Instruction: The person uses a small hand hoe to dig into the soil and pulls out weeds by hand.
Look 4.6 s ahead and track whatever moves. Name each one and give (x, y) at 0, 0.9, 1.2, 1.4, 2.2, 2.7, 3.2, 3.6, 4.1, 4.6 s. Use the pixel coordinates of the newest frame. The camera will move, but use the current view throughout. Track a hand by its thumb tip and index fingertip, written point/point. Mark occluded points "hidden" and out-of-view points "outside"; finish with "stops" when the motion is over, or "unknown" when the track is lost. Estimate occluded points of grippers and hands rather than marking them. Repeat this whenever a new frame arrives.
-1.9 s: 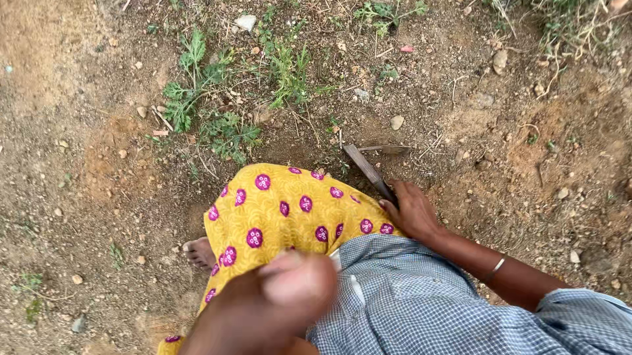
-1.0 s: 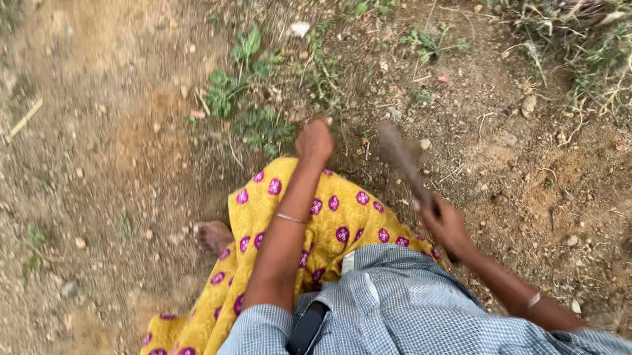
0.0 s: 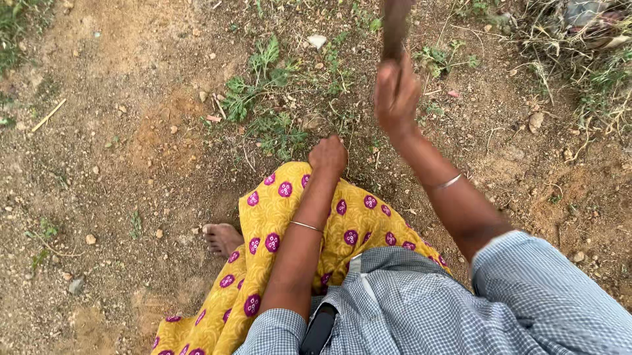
small hand hoe with wooden handle: (395, 30) (395, 158) (420, 118) (404, 81) (335, 125) (411, 160) (422, 181) (403, 84) (421, 161) (393, 79)
bunch of thin weeds with pale roots: (342, 123) (355, 160) (334, 165) (354, 147) (278, 137) (295, 127) (293, 131) (323, 140) (332, 138) (334, 137)
left hand: (339, 144)/(334, 150) (341, 160)/(331, 141) (371, 180)/(370, 146) (349, 160)/(352, 156) (296, 141)/(288, 131) (309, 138)/(304, 128) (309, 143)/(299, 138) (330, 140)/(319, 140) (342, 139)/(329, 144) (345, 141)/(328, 138)
right hand: (387, 82)/(378, 91) (413, 190)/(412, 191) (428, 168)/(420, 180) (406, 118)/(396, 122) (369, 174)/(370, 178) (435, 198)/(436, 203) (446, 212)/(446, 207) (414, 140)/(409, 134) (447, 203)/(444, 204) (412, 123)/(415, 128)

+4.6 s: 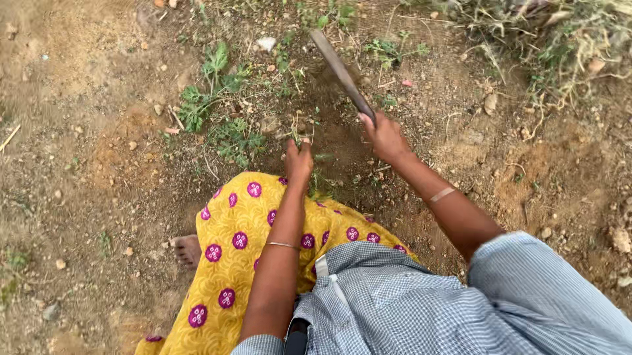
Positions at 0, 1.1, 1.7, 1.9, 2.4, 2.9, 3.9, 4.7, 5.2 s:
small hand hoe with wooden handle: (343, 76) (413, 129) (405, 45) (427, 101) (429, 15) (392, 109) (360, 19) (340, 59) (328, 45)
bunch of thin weeds with pale roots: (297, 138) (323, 138) (323, 144) (333, 140) (336, 147) (322, 142) (295, 126) (279, 126) (254, 139)
left hand: (306, 141)/(291, 140) (329, 147)/(319, 142) (329, 152)/(319, 145) (341, 150)/(334, 146) (344, 153)/(335, 149) (332, 145)/(314, 146) (302, 126)/(291, 130) (285, 127)/(273, 130) (262, 135)/(255, 144)
right hand: (365, 118)/(371, 122) (423, 176)/(423, 190) (410, 87)/(412, 95) (428, 144)/(426, 157) (418, 54)/(412, 56) (401, 153)/(400, 162) (354, 72)/(348, 82) (351, 108)/(353, 119) (334, 87)/(340, 93)

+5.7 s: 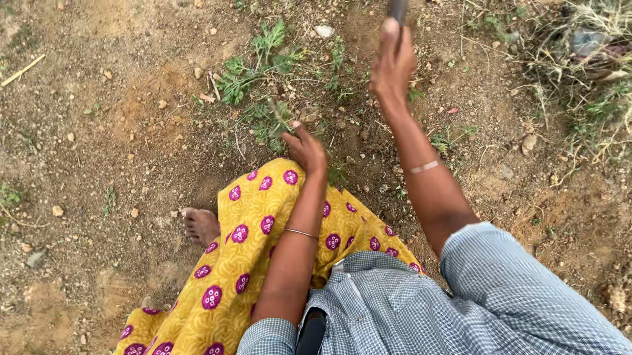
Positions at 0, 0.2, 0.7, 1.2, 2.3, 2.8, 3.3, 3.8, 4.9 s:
small hand hoe with wooden handle: (397, 10) (350, 39) (443, 34) (374, 75) (409, 22) (383, 62) (347, 64) (432, 58) (411, 70)
bunch of thin weeds with pale roots: (286, 124) (283, 126) (290, 127) (284, 138) (284, 132) (291, 132) (285, 133) (291, 128) (294, 128)
left hand: (296, 125)/(288, 129) (292, 124)/(281, 134) (301, 128)/(296, 132) (295, 138)/(278, 140) (291, 132)/(278, 135) (297, 131)/(287, 134) (292, 134)/(278, 137) (300, 131)/(286, 133) (302, 130)/(289, 131)
right hand: (391, 36)/(386, 34) (374, 88)/(377, 87) (438, 81)/(427, 80) (386, 117)/(387, 125) outside/(408, 4) (393, 142)/(385, 149) (366, 108)/(367, 112) (416, 111)/(405, 117) (415, 108)/(422, 96)

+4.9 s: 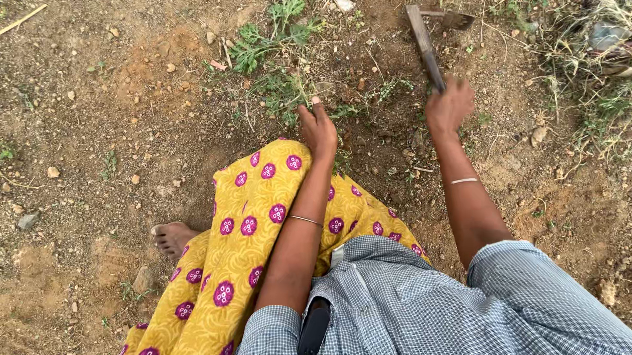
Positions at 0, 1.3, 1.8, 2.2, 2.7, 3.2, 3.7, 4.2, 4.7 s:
small hand hoe with wooden handle: (427, 51) (451, 69) stops
bunch of thin weeds with pale roots: (306, 101) (303, 102) (302, 104) (301, 102) (372, 122) (350, 119) (343, 119) (344, 122) (348, 122)
handful of small green weeds: (390, 90) (354, 110) (398, 113) (424, 114) (459, 108) (494, 125) (415, 143) (488, 106) (445, 100)
left hand: (315, 102)/(300, 105) (311, 103)/(294, 107) (311, 102)/(292, 107) (314, 105)/(293, 107) (376, 128)/(367, 125) (360, 123)/(338, 121) (353, 124)/(332, 124) (351, 128)/(342, 129) (356, 128)/(338, 125)
right hand: (430, 88)/(438, 76) (365, 111)/(359, 99) (395, 118)/(390, 99) (407, 106)/(409, 100) (420, 130)/(425, 96) (441, 143)/(462, 121) (397, 151)/(402, 131) (461, 122)/(469, 96) (420, 107)/(431, 92)

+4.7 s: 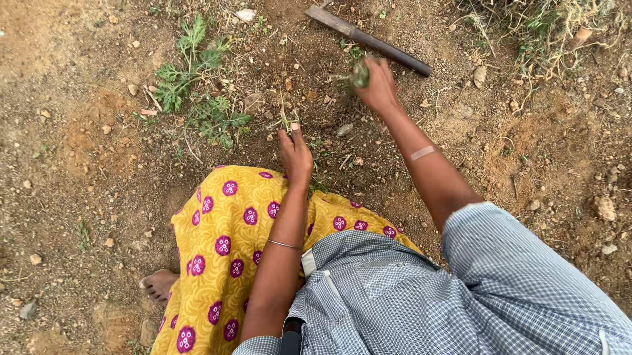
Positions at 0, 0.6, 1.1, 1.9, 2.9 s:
bunch of thin weeds with pale roots: (287, 124) (281, 124) (287, 123) (313, 131) (598, 27)
handful of small green weeds: (358, 76) (339, 91) (368, 109) (341, 140) (598, 27)
left hand: (294, 129)/(281, 130) (290, 129)/(279, 132) (296, 128)/(284, 129) (315, 133)/(300, 130) (303, 127)/(315, 127)
right hand: (353, 87)/(360, 70) (338, 100)/(342, 83) (360, 128)/(364, 96) (345, 148)/(336, 132) (485, 17)/(509, 5)

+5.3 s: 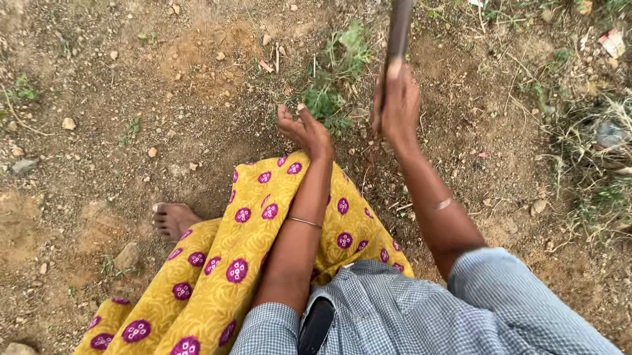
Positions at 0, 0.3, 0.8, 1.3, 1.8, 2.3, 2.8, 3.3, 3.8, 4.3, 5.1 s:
small hand hoe with wooden handle: (399, 32) (402, 41) (408, 56) (354, 102) (446, 93) (473, 126) (468, 116) (461, 108) (347, 97) (426, 54) (386, 60)
broad-leafed green weed: (339, 71) (339, 71) (339, 71) (343, 120) (392, 117) (392, 117) (393, 103) (261, 92) (236, 100) (246, 90) (245, 89)
left hand: (299, 105)/(280, 107) (294, 106)/(273, 106) (302, 106)/(284, 105) (292, 108)/(275, 110) (307, 106)/(311, 102) (343, 111)/(338, 106) (386, 140)/(380, 120) (294, 119)/(270, 103) (281, 121)/(249, 106) (289, 116)/(260, 104) (289, 120)/(256, 105)
right hand: (400, 72)/(383, 83) (388, 28)/(387, 14) (407, 120)/(395, 129) (374, 147)/(378, 153) (479, 139)/(462, 127) (457, 171)/(479, 149) (463, 165)/(479, 135) (438, 153)/(443, 150) (365, 136)/(363, 129) (412, 86)/(393, 91) (379, 124)/(369, 126)

